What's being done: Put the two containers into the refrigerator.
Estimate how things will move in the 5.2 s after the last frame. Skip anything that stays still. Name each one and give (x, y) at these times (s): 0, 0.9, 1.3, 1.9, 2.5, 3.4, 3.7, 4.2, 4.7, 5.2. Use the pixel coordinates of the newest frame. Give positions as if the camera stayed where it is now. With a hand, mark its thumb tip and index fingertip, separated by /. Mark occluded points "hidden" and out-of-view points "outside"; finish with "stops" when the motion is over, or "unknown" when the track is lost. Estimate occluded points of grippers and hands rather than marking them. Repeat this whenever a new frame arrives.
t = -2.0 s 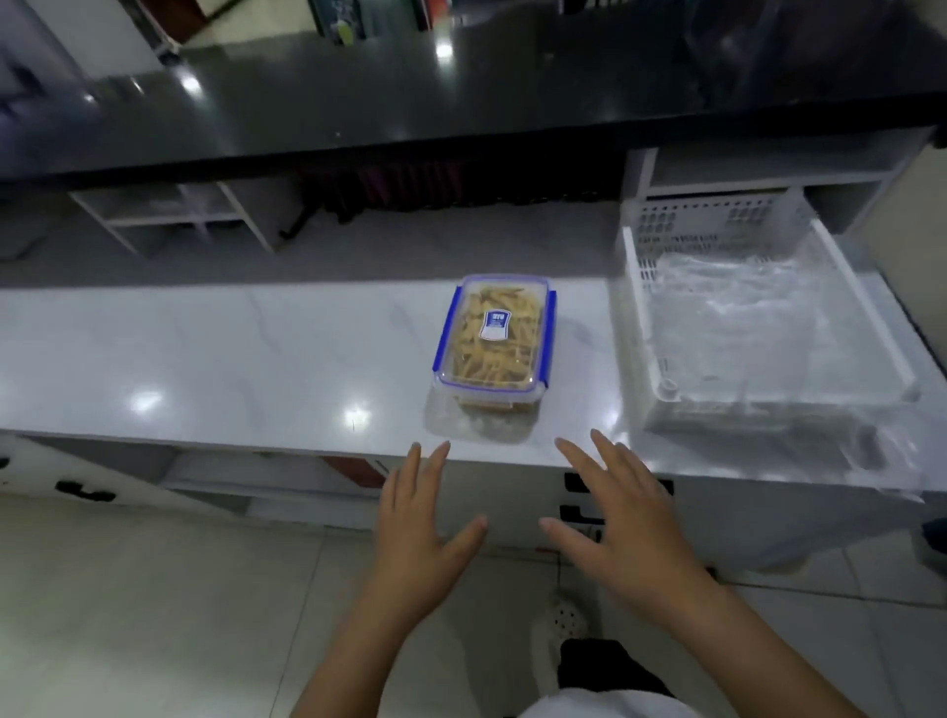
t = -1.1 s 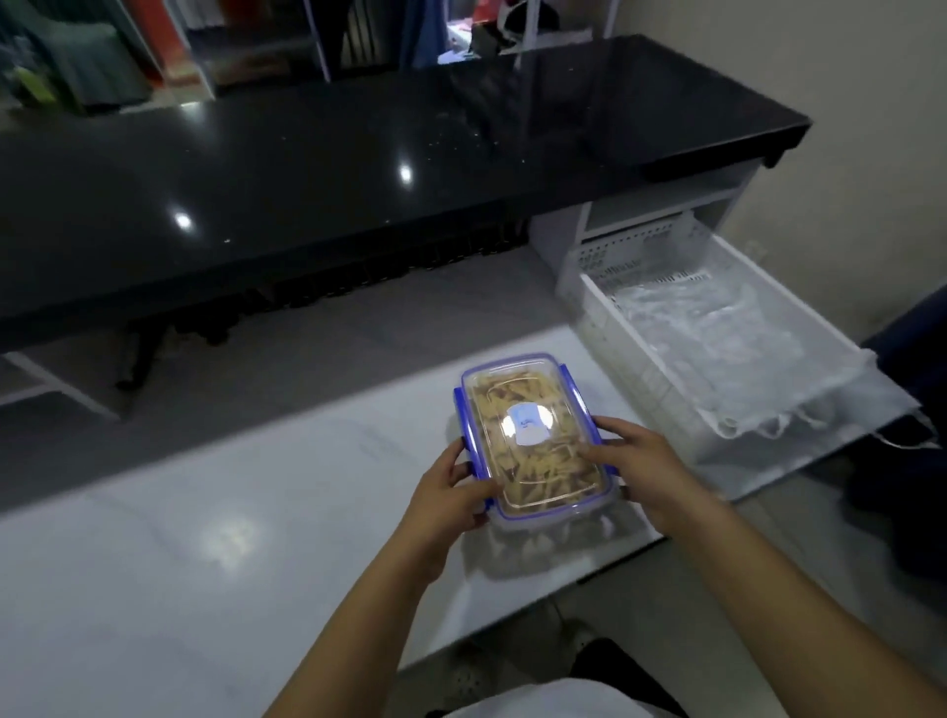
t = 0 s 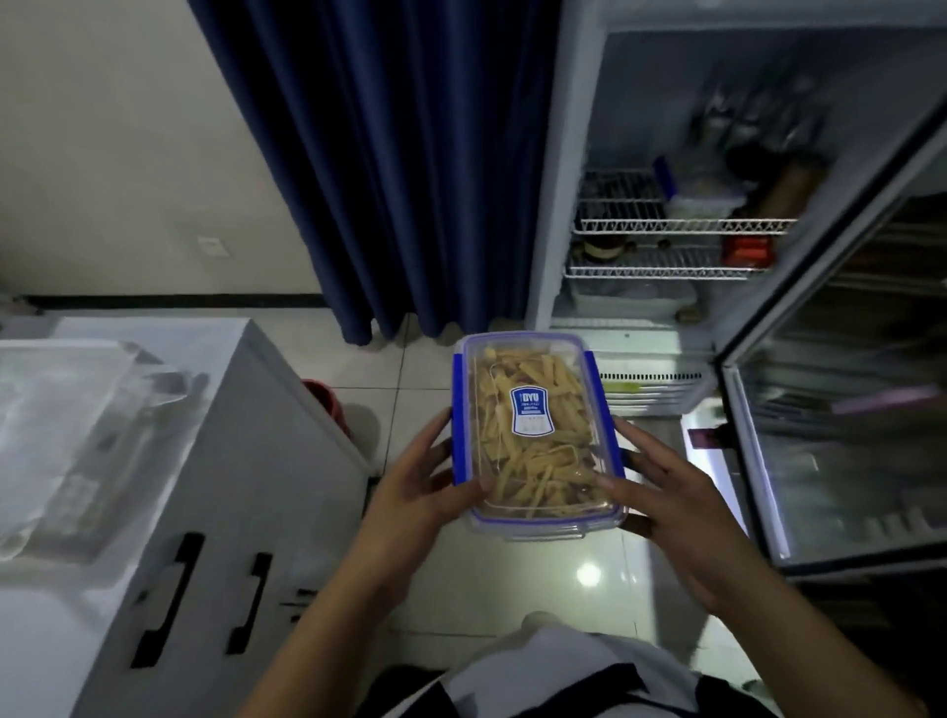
clear blue-clipped container of yellow sticks: (534, 429) (650, 227) (651, 201) (643, 208) (624, 189) (617, 190) stops
glass refrigerator door: (851, 415) (851, 415) (851, 415) (851, 415) (851, 415) (851, 415) (851, 415) (851, 415) (851, 415) outside
left hand: (494, 479)/(460, 402) (618, 240)/(608, 208) (636, 206)/(625, 178) (659, 228)/(661, 182) (629, 208)/(655, 183) (645, 238)/(646, 196) (650, 238)/(651, 192) (677, 265)/(689, 213) outside outside
right hand: (598, 473)/(608, 411) (685, 253)/(697, 220) (690, 210)/(695, 185) (679, 211)/(682, 199) (701, 209)/(708, 186) (700, 232)/(705, 196) (701, 235)/(707, 194) (744, 266)/(767, 224) outside outside

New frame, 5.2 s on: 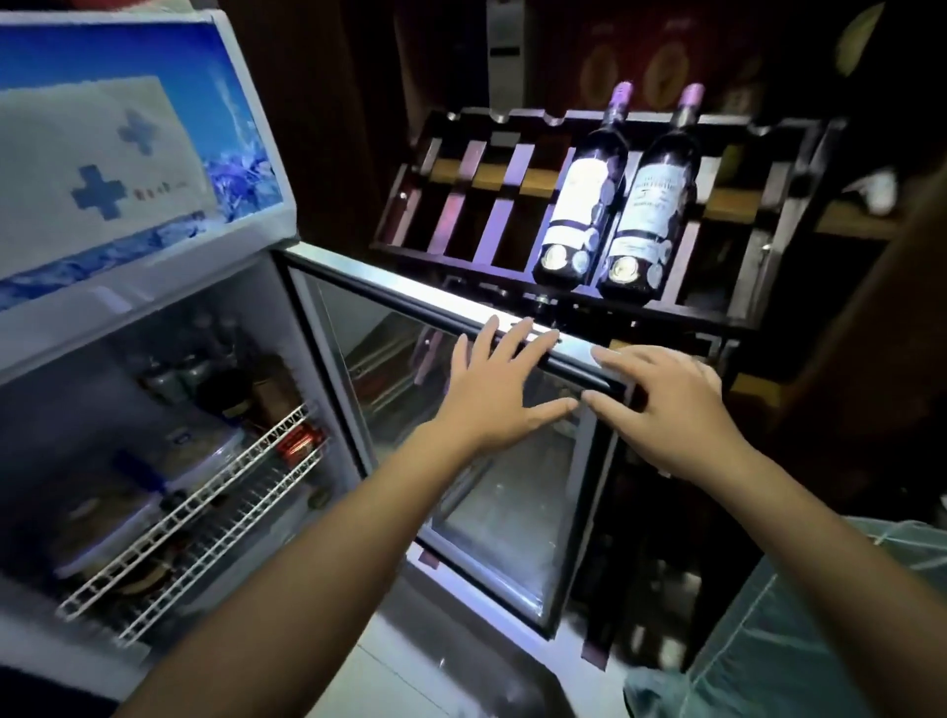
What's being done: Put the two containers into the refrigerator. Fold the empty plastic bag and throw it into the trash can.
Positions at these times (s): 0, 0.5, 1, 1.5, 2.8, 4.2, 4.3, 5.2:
glass refrigerator door: (473, 452) (386, 485) (225, 473) (167, 489) hidden hidden hidden hidden
left hand: (572, 397)/(556, 330) (374, 480)/(385, 442) (33, 552)/(31, 477) outside unknown
right hand: (585, 390)/(589, 353) (452, 565)/(397, 510) (167, 547)/(131, 463) (28, 518)/(26, 425) outside unknown

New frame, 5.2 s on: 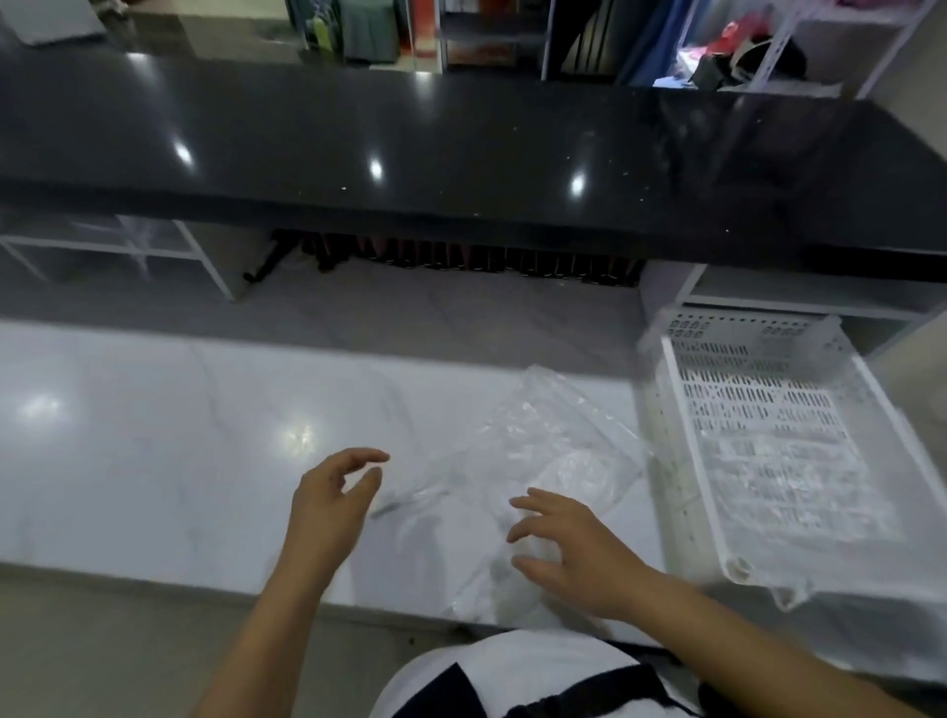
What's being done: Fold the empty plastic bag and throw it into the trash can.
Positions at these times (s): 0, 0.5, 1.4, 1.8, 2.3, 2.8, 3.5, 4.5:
clear plastic bag: (533, 466) (546, 467) (520, 484) (537, 489) (546, 489) (585, 470) stops
clear plastic bag: (792, 481) (792, 481) (792, 481) (792, 481) (792, 481) (792, 481) (844, 485) (510, 375)
left hand: (376, 469)/(393, 457) (536, 438)/(518, 395) (465, 486)/(433, 439) (540, 430)/(550, 393) (554, 437)/(542, 393) (752, 431)/(766, 409) (776, 421)/(790, 413) (417, 385)/(390, 300)
right hand: (510, 554)/(501, 537) (552, 441)/(566, 402) (541, 462)/(561, 418) (549, 486)/(573, 440) (547, 494)/(575, 447) (842, 502)/(832, 458) (942, 488)/(935, 422) (545, 286)/(546, 293)

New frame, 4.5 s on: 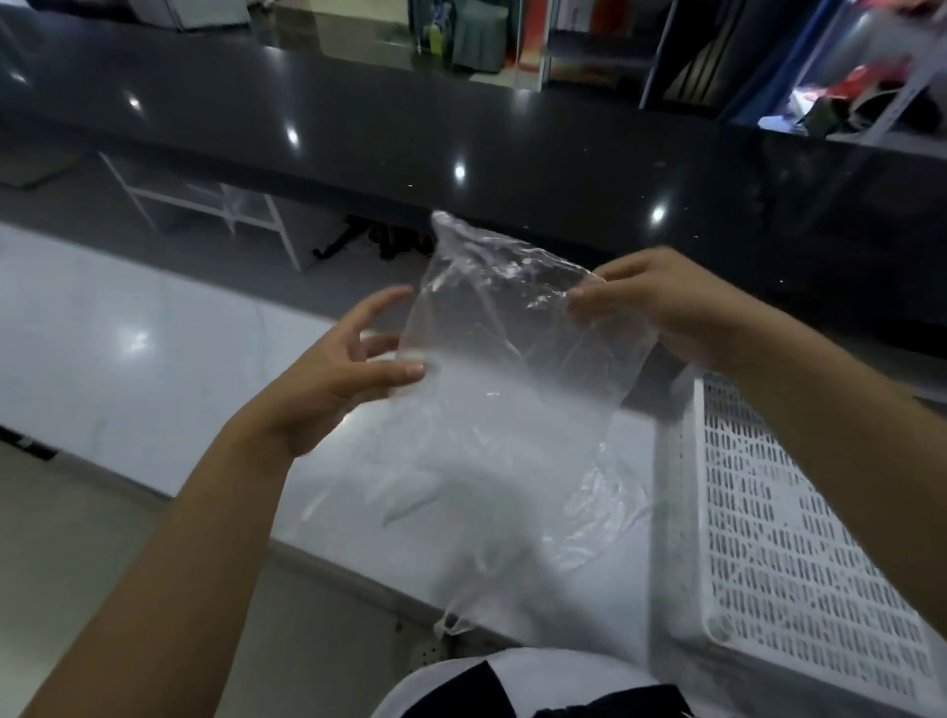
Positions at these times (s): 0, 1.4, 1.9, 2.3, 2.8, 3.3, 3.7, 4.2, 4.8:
clear plastic bag: (584, 518) (533, 499) (466, 523) (465, 521) (475, 505) (520, 521) (500, 532) (486, 529) (492, 540)
clear plastic bag: (511, 378) (525, 492) (458, 516) (458, 513) (476, 498) (520, 516) (500, 532) (486, 529) (492, 540)
left hand: (426, 371)/(421, 291) (531, 493)/(489, 451) (454, 532)/(425, 485) (445, 478)/(442, 428) (454, 464)/(476, 437) (477, 552)/(512, 494) (493, 537)/(489, 503) (472, 544)/(446, 491) (461, 542)/(450, 491)
right hand: (567, 303)/(567, 309) (536, 467)/(537, 422) (467, 507)/(476, 455) (485, 544)/(485, 493) (471, 553)/(473, 499) (541, 550)/(536, 533) (508, 497)/(511, 456) (516, 506)/(523, 463) (533, 478)/(547, 437)

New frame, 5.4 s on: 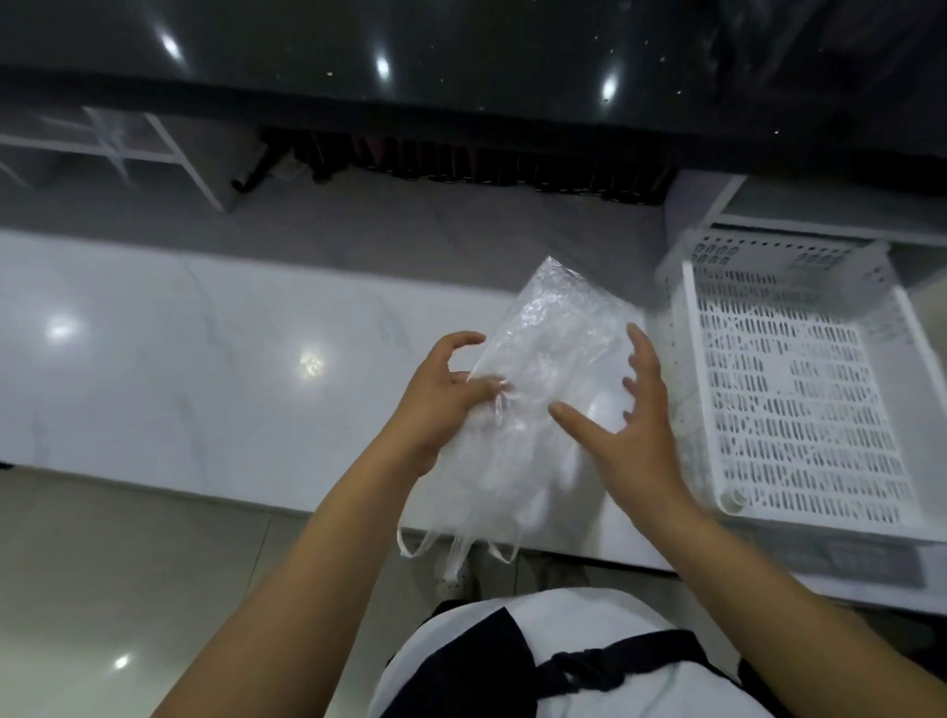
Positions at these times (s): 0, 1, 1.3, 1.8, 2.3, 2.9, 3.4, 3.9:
clear plastic bag: (525, 400) (516, 406) (487, 435) (483, 451) (587, 495) outside outside (920, 544)
clear plastic bag: (525, 400) (516, 406) (487, 435) (483, 451) (587, 495) outside outside (920, 544)
left hand: (505, 378)/(488, 339) (497, 381)/(507, 338) (497, 410)/(516, 378) (456, 427)/(460, 412) (574, 497)/(596, 465) outside outside outside/(913, 572)
right hand: (547, 404)/(617, 327) (556, 397)/(563, 404) (520, 408)/(515, 386) (539, 419)/(499, 414) (616, 472)/(596, 415) outside outside outside

